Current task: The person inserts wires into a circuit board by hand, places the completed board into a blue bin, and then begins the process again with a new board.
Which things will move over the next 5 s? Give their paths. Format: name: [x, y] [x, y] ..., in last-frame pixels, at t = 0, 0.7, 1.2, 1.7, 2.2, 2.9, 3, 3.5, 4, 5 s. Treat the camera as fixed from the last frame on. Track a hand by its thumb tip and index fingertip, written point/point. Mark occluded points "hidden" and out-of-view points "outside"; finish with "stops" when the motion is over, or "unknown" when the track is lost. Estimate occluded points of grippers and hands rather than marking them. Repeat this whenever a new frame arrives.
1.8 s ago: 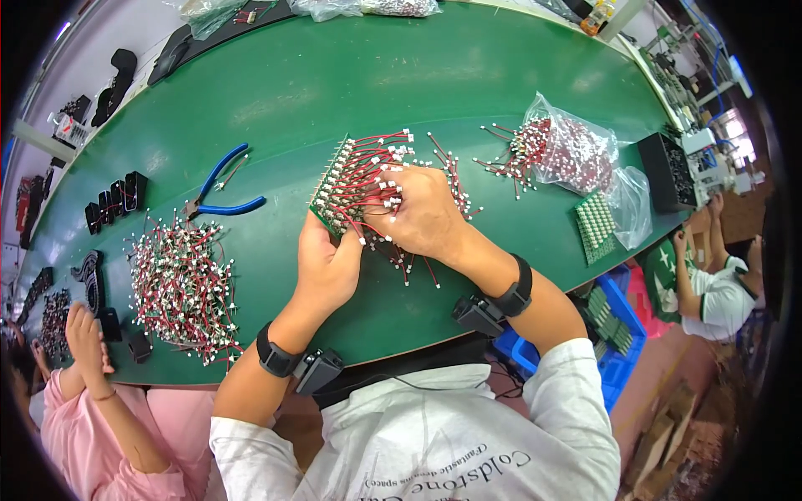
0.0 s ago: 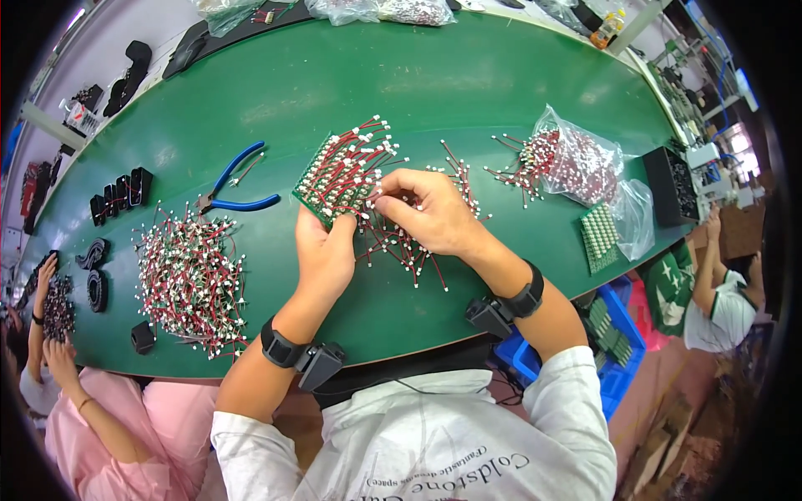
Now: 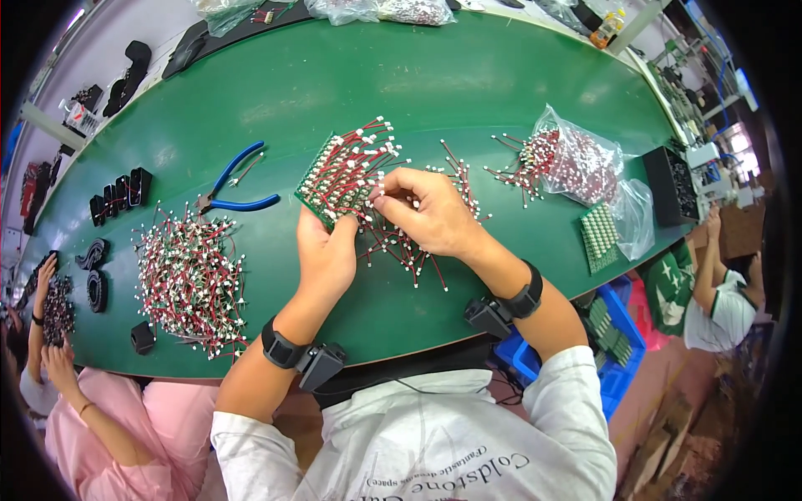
green circuit board with red wires: [331, 183] [343, 188] [343, 189] [349, 189] [358, 190] [326, 180] [328, 183] [335, 187] [341, 187] [345, 188]
red wire with white connectors: [380, 195] [377, 225] [380, 228] [386, 229] [394, 231] hidden hidden hidden hidden hidden
red wire with white connectors: hidden hidden hidden hidden hidden [380, 193] [377, 197] [373, 229] [383, 231] [381, 224]
left hand: [353, 212]/[343, 178] [367, 216]/[360, 187] [366, 222]/[357, 184] [368, 223]/[352, 172] [367, 227]/[353, 173] [345, 207]/[334, 178] [350, 208]/[341, 179] [357, 215]/[350, 185] [361, 218]/[360, 189] [359, 220]/[353, 178]

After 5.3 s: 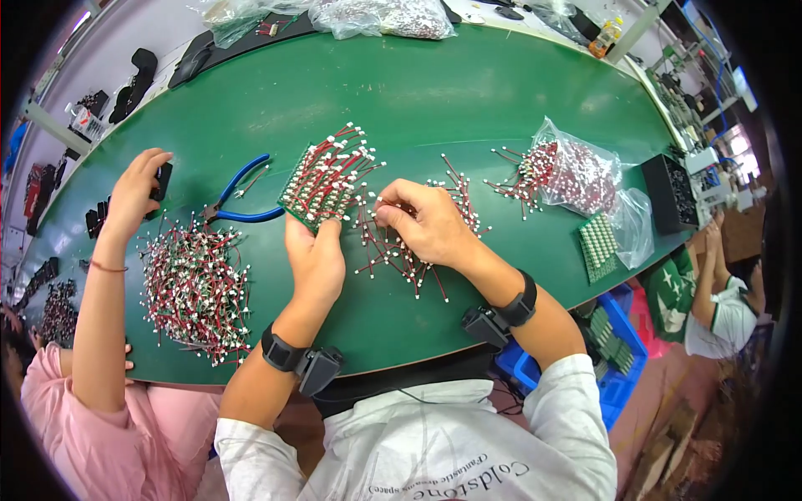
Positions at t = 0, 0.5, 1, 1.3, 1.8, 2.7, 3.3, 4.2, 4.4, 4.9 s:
green circuit board with red wires: [312, 188] [331, 195] [342, 199] [347, 197] [355, 196] [330, 184] [324, 179] [365, 184] stops
red wire with white connectors: [377, 208] [377, 213] [383, 230] [387, 234] [391, 230] hidden hidden hidden hidden hidden
red wire with white connectors: hidden hidden hidden hidden hidden [376, 208] [386, 195] [381, 200] [385, 199] [396, 196]
left hand: [335, 215]/[323, 184] [351, 222]/[341, 192] [364, 236]/[343, 181] [367, 234]/[346, 177] [370, 233]/[351, 173] [349, 220]/[339, 178] [323, 205]/[312, 178] [370, 221]/[358, 182] [368, 222]/[358, 188] [375, 230]/[361, 192]
right hand: [384, 211]/[381, 207] [374, 219]/[374, 216] [370, 223]/[373, 215] [370, 224]/[369, 212] [373, 223]/[369, 213] [386, 205]/[378, 198] [399, 197]/[379, 183] [379, 214]/[388, 210] [382, 211]/[391, 207] [388, 207]/[388, 204]

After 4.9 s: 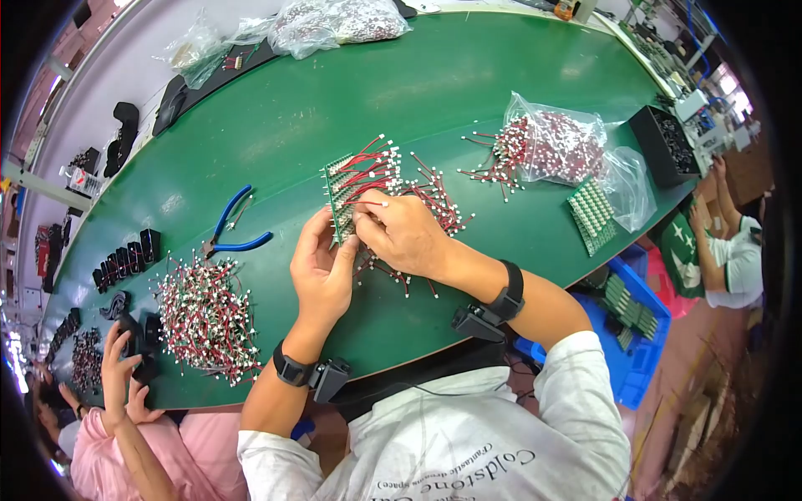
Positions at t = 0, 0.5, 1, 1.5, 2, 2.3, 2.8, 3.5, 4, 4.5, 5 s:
green circuit board with red wires: [342, 200] [341, 203] [341, 201] [319, 196] [329, 201] [334, 201] [338, 204] [342, 205] [343, 216] [347, 219] [349, 219]
red wire with white connectors: [367, 204] [371, 207] [367, 199] [350, 197] [352, 215] [353, 222] [363, 206] [359, 212] hidden hidden hidden
left hand: [354, 239]/[335, 206] [359, 249]/[340, 215] [357, 245]/[338, 211] [334, 231]/[310, 203] [347, 236]/[322, 205] [352, 241]/[327, 209] [356, 247]/[335, 213] [357, 250]/[337, 215] [359, 254]/[340, 220] stops
right hand: [361, 216]/[361, 213] [363, 227]/[363, 222] [361, 219]/[363, 212] [369, 204]/[342, 184] [365, 216]/[353, 212] [361, 223]/[358, 219] [361, 223]/[360, 214] [364, 225]/[365, 219] [369, 238]/[365, 225] stops

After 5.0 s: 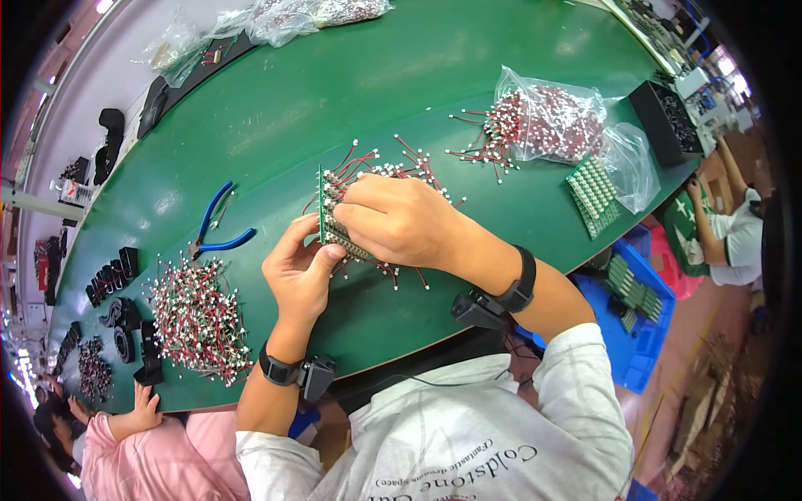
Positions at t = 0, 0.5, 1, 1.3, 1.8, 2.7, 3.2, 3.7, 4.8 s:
green circuit board with red wires: [330, 210] [330, 212] [330, 212] [325, 211] [330, 205] [309, 199] [303, 200] [292, 196] [317, 210]
red wire with white connectors: hidden hidden hidden hidden hidden [438, 180] [434, 164] [364, 192] [380, 219]
left hand: [341, 246]/[325, 214] [336, 240]/[325, 214] [340, 244]/[328, 215] [343, 249]/[322, 217] [347, 246]/[326, 219] [322, 229]/[300, 208] [316, 229]/[296, 208] [313, 225]/[290, 206] [339, 247]/[309, 218]
right hand: [351, 228]/[347, 216] [352, 230]/[354, 219] [350, 235]/[349, 224] [345, 224]/[346, 218] [355, 211]/[352, 205] [444, 186]/[449, 180] [440, 173]/[430, 166] [367, 181]/[356, 185] [363, 228]/[358, 226]

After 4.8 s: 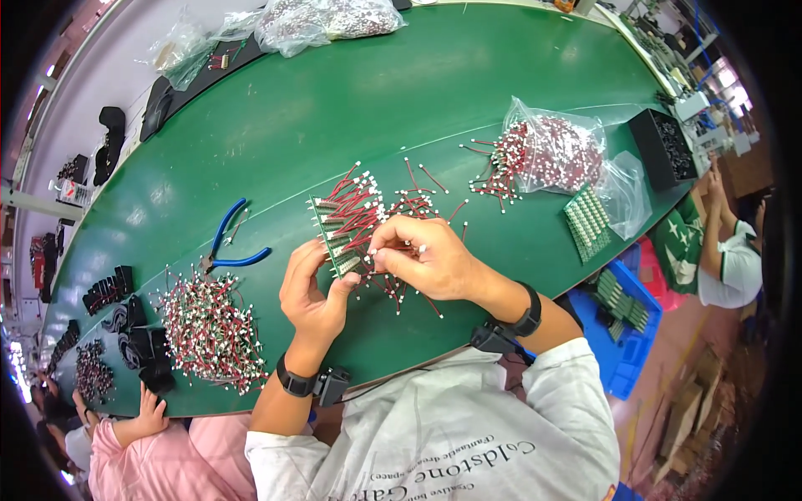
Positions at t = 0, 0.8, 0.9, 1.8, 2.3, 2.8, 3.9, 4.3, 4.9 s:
green circuit board with red wires: [336, 237] [348, 245] [349, 247] [352, 251] [358, 254] [348, 247] [314, 242] [292, 238] [314, 242]
red wire with white connectors: [396, 249] [392, 269] [390, 269] [391, 272] [395, 269] [391, 262] hidden hidden hidden
left hand: [356, 272]/[328, 244] [372, 285]/[344, 256] [371, 285]/[345, 258] [376, 287]/[350, 262] [383, 291]/[358, 265] [375, 287]/[350, 260] [340, 259]/[341, 239] [320, 250]/[321, 236] [338, 255]/[343, 240]
right hand: [380, 257]/[376, 255] [370, 262]/[374, 258] [370, 263]/[374, 260] [377, 264]/[376, 258] [379, 272]/[378, 264] [372, 257]/[373, 252] [378, 251]/[365, 236] [380, 245]/[377, 246] [373, 251]/[368, 246]

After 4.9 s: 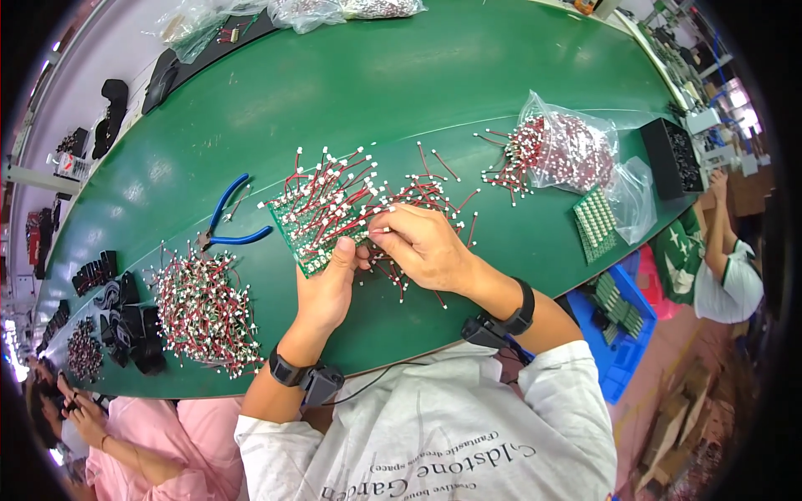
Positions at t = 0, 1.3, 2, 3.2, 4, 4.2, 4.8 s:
green circuit board with red wires: [318, 223] [319, 233] [331, 240] [332, 238] [306, 228] [317, 233] [323, 239]
red wire with white connectors: [377, 232] [376, 240] [379, 258] [386, 249] hidden hidden hidden
red wire with white connectors: hidden hidden hidden hidden [367, 233] [375, 239] [384, 255]
left hand: [343, 237]/[349, 222] [361, 250]/[353, 228] [363, 260]/[364, 244] [365, 258]/[369, 243] [344, 243]/[345, 225] [356, 249]/[356, 229] [364, 257]/[366, 242]
right hand: [379, 235]/[374, 230] [375, 247]/[385, 246] [378, 255]/[374, 243] [390, 241]/[382, 238] [386, 234]/[376, 228] [385, 239]/[380, 235] [384, 246]/[384, 233]

